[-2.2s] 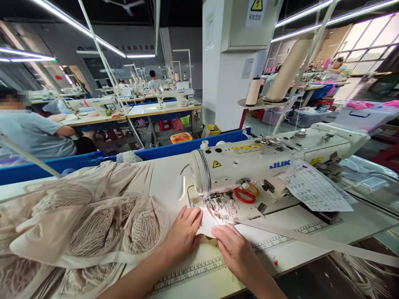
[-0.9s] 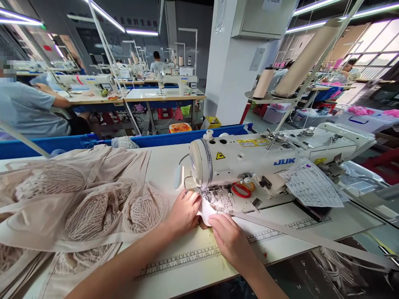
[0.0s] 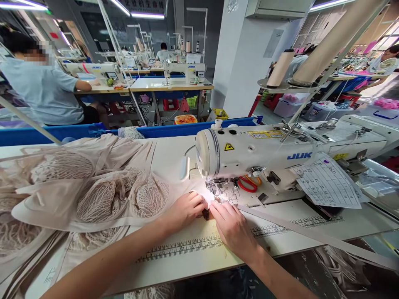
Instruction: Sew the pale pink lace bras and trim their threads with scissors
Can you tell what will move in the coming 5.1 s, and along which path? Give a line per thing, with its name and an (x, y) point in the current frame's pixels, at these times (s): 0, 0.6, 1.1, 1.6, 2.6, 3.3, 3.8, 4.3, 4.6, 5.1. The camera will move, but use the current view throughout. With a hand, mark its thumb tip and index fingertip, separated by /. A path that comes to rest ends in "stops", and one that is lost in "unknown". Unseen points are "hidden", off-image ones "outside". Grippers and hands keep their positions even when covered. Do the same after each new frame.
pale pink lace bra: (128, 199) (128, 197) (130, 197) (131, 197) (146, 231) (153, 193) (144, 196) (151, 205) (153, 203) (155, 202)
left hand: (204, 208)/(206, 209) (200, 196)/(204, 197) (200, 198)/(205, 197) (195, 189)/(201, 189) (165, 169)/(164, 169) (201, 176)/(200, 181) (192, 218)/(206, 211) (202, 220)/(207, 205) (204, 217)/(208, 200) (202, 213)/(208, 197)
right hand: (220, 216)/(208, 206) (215, 209)/(205, 200) (216, 209)/(205, 200) (215, 209)/(205, 201) (169, 242)/(165, 223) (209, 210)/(214, 220) (194, 229)/(191, 235) (224, 218)/(213, 218) (226, 217)/(213, 215) (226, 215)/(213, 213)

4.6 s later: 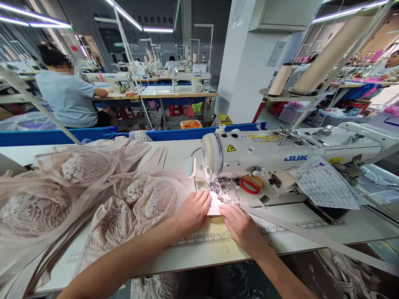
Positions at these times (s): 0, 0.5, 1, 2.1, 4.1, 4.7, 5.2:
pale pink lace bra: (162, 199) (163, 198) (164, 198) (166, 195) (181, 162) (183, 151) (183, 151)
pale pink lace bra: (117, 218) (117, 218) (117, 218) (117, 218) (117, 218) (118, 221) (152, 219)
left hand: (208, 215)/(212, 199) (206, 211)/(212, 196) (205, 210)/(213, 193) (209, 202)/(213, 200) (176, 160)/(180, 150) (170, 173)/(165, 179) (206, 210)/(208, 211)
right hand: (229, 215)/(217, 212) (229, 213)/(216, 210) (229, 214)/(215, 211) (220, 203)/(214, 203) (217, 212)/(211, 205) unknown

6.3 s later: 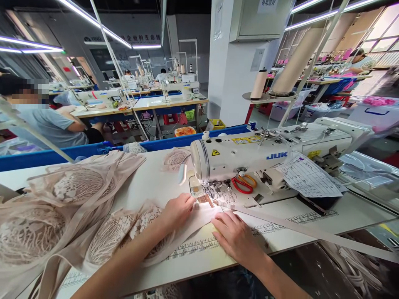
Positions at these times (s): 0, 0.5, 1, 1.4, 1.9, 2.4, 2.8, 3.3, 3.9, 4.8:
pale pink lace bra: (134, 233) (136, 233) (136, 230) (136, 228) (137, 227) (138, 225) (139, 225) (141, 222) (142, 222) (142, 217)
left hand: (190, 205)/(193, 207) (218, 245)/(208, 212) (214, 234)/(208, 206) (203, 219)/(206, 204) (202, 219)/(203, 205) (203, 213)/(203, 203) (207, 212)/(205, 202) (205, 206)/(206, 197) (207, 216)/(210, 217) (202, 201)/(205, 203)
right hand: (217, 229)/(213, 227) (225, 217)/(217, 219) (225, 212)/(220, 216) (219, 216)/(209, 215) (218, 218)/(208, 217) (220, 219)/(209, 217) (221, 219)/(210, 217) (218, 215)/(211, 219) (220, 218)/(210, 212) (213, 212)/(206, 205)

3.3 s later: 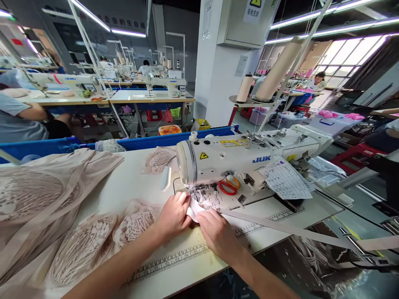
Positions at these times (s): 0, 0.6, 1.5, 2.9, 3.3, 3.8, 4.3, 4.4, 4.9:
pale pink lace bra: (113, 237) (115, 235) (115, 229) (116, 219) (135, 237) (136, 210) (137, 209) (136, 208) (136, 223)
left hand: (190, 210)/(191, 200) (192, 221)/(195, 222) (187, 206)/(190, 207) (127, 237)/(125, 236) (127, 181)/(130, 179) (182, 187)/(182, 187) (181, 185)/(186, 186) (177, 207)/(187, 206) (185, 234)/(191, 218)
right hand: (204, 220)/(197, 225) (206, 223)/(195, 217) (198, 217)/(191, 210) (187, 235)/(177, 236) (149, 259)/(148, 254) (194, 217)/(194, 225) (170, 248)/(167, 253) (172, 245)/(168, 256) (207, 223)/(197, 224)

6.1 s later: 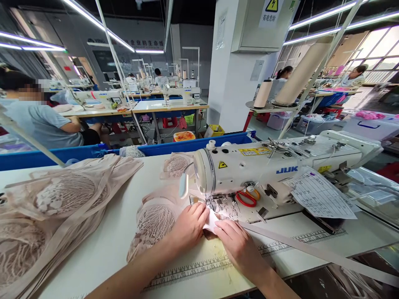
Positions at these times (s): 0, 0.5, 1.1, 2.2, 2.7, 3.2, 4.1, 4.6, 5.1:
pale pink lace bra: (157, 223) (158, 220) (155, 212) (155, 206) (158, 178) stops
pale pink lace bra: (36, 216) (36, 216) (36, 216) (36, 216) (36, 216) (66, 205) (141, 225) (138, 217) (139, 218)
left hand: (202, 225)/(210, 211) (197, 223)/(208, 211) (202, 216)/(202, 217) (196, 207)/(199, 206) (110, 176)/(99, 164) (48, 192)/(57, 198) (220, 238)/(211, 240) (199, 216)/(200, 217) (201, 239)/(205, 215)
right hand: (225, 233)/(213, 232) (219, 229)/(210, 226) (215, 224)/(208, 218) (218, 229)/(208, 223) unknown

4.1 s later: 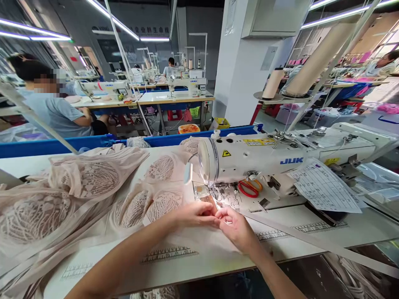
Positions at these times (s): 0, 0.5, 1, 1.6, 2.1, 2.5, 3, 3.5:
pale pink lace bra: (148, 208) (146, 201) (146, 202) (148, 198) (148, 198) stops
left hand: (221, 222)/(212, 224) (202, 203)/(202, 204) (203, 223)/(207, 202) (209, 214)/(208, 198) (204, 207)/(207, 194) (209, 218)/(211, 219) (204, 204)/(207, 206) (202, 200)/(205, 202)
right hand: (215, 220)/(215, 218) (213, 233)/(214, 235) (227, 227)/(215, 224) (227, 225)/(214, 221) (220, 217)/(212, 220) (220, 219)/(212, 214) (216, 213)/(210, 207) (219, 215)/(208, 207)

